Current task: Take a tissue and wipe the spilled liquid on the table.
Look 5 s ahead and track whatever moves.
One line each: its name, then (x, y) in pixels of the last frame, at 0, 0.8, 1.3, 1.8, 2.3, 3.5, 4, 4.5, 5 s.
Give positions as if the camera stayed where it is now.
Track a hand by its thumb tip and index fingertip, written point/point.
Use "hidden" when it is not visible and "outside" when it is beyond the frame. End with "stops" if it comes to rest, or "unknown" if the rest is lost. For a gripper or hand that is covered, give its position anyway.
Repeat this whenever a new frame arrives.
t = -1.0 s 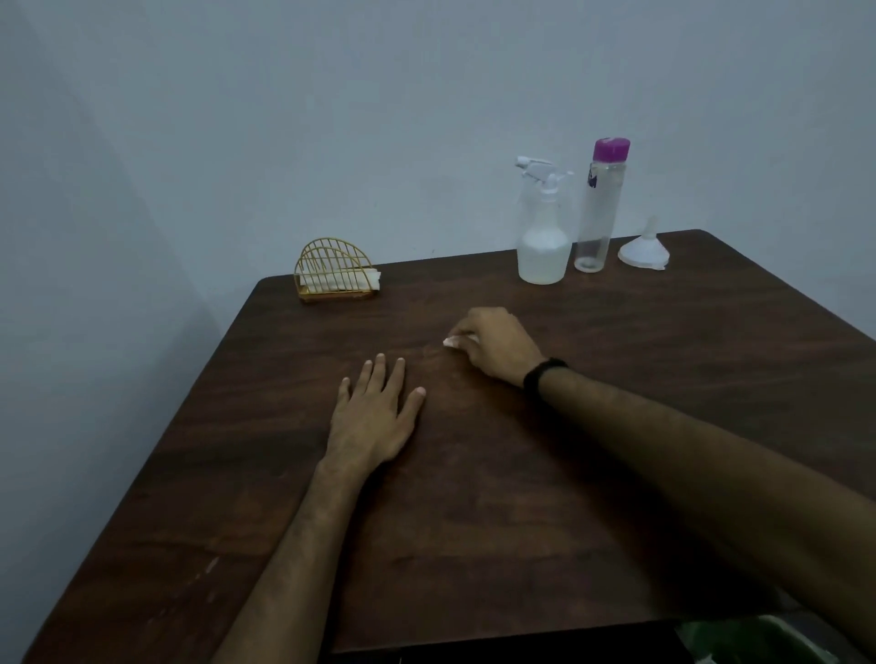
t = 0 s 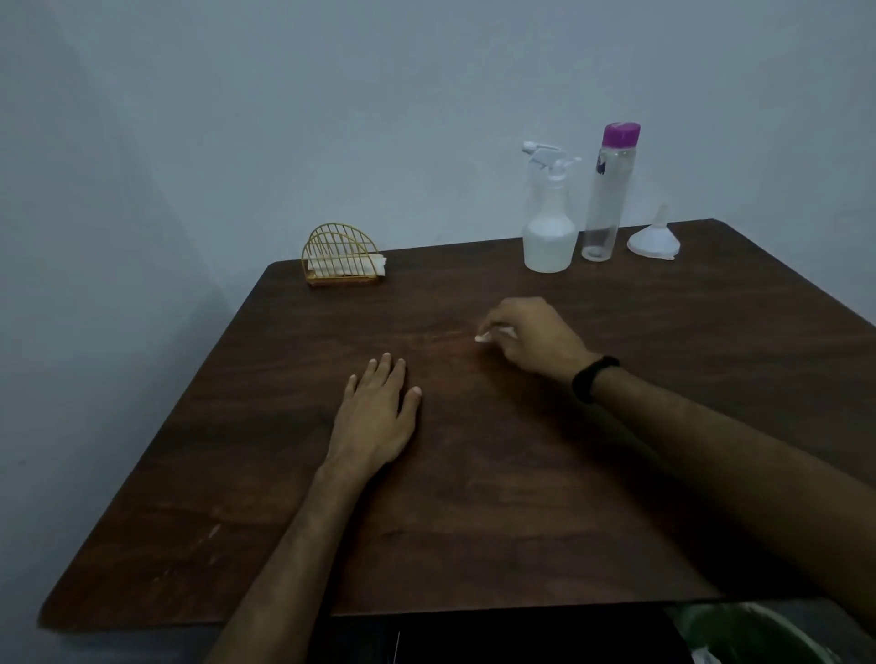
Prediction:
crumpled white tissue: (490, 334) (433, 338) (418, 326) (397, 331) (394, 326) (468, 311) (426, 315) (406, 430) (590, 356)
left hand: (414, 384)/(399, 355) (401, 386)/(378, 353) (380, 372)/(368, 344) (357, 373)/(349, 344) (358, 372)/(348, 343) (358, 372)/(347, 344) (359, 372)/(348, 344) (362, 374)/(347, 347) (487, 414)/(458, 376)
right hand: (492, 334)/(479, 333) (436, 335)/(429, 336) (424, 324)/(415, 323) (399, 328)/(392, 329) (396, 323)/(388, 325) (470, 310)/(466, 308) (425, 315)/(419, 312) (400, 434)/(389, 430) (601, 357)/(586, 337)

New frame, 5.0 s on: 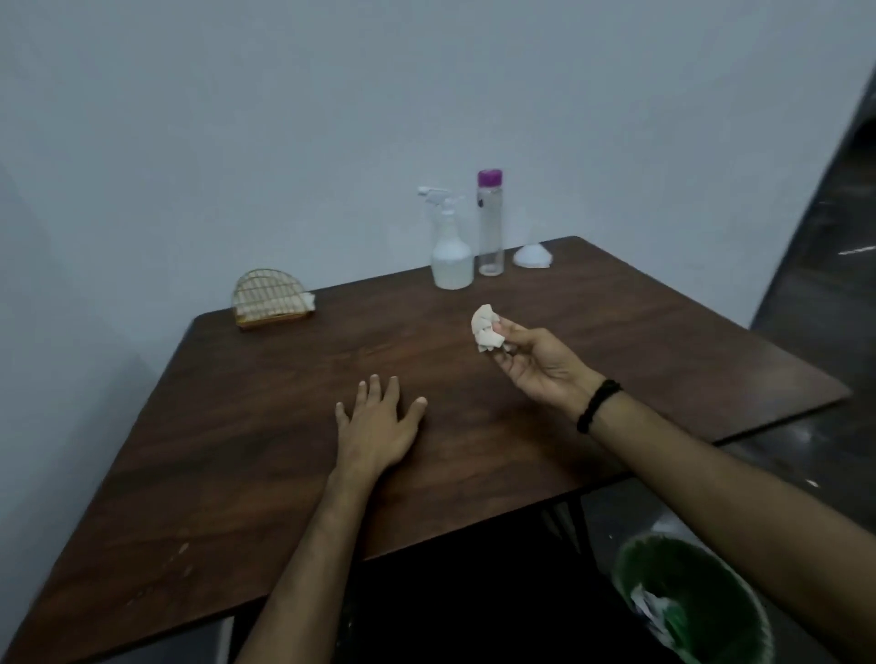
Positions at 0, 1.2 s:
crumpled white tissue: (486, 329) (716, 591)
left hand: (420, 396)/(391, 375) (734, 595)/(714, 570)
right hand: (493, 327)/(481, 316) (737, 593)/(730, 589)

